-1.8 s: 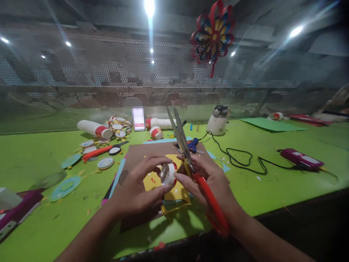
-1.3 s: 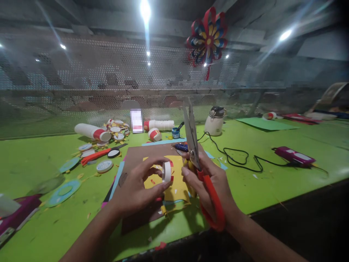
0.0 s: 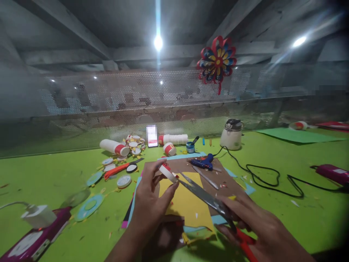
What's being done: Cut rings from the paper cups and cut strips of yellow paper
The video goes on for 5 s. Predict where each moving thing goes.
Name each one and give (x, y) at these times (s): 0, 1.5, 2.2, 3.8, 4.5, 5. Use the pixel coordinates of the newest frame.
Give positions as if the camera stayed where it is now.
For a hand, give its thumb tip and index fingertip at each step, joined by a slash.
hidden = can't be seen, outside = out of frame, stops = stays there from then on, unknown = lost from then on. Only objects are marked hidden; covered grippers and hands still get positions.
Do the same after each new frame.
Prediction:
white and red paper cup base: (168, 173) (173, 178) (174, 177) (171, 175) stops
large red-handled scissors: (222, 210) (221, 210) (223, 211) (222, 210) (223, 210) (240, 209)
right hand: (227, 223)/(216, 202) (232, 219)/(212, 196) (234, 221)/(214, 199) (236, 223)/(213, 194) (238, 227)/(215, 197) (234, 223)/(219, 204)

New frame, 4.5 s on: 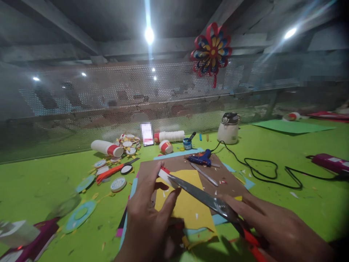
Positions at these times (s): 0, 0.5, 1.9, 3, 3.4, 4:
white and red paper cup base: (167, 177) (169, 177) (171, 184) (154, 173) (156, 177) (154, 177)
large red-handled scissors: (225, 211) (243, 209) (207, 175) hidden hidden (217, 208)
left hand: (172, 188)/(160, 163) (177, 185)/(164, 165) (174, 190)/(174, 170) (155, 180)/(155, 161) (158, 187)/(158, 162) (159, 194)/(156, 164)
right hand: (242, 229)/(216, 198) (237, 224)/(220, 204) (198, 186)/(192, 177) unknown

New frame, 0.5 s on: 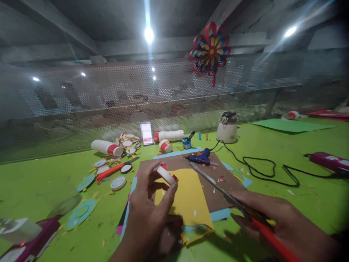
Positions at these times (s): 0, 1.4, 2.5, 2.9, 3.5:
white and red paper cup base: (167, 175) (169, 182) (152, 172) (155, 175) (153, 175)
large red-handled scissors: (239, 206) (204, 173) hidden hidden (214, 205)
left hand: (174, 183)/(162, 164) (172, 188)/(172, 169) (154, 178)/(154, 160) (157, 185)/(157, 161) (158, 191)/(154, 162)
right hand: (233, 221)/(217, 201) (195, 183)/(190, 175) unknown

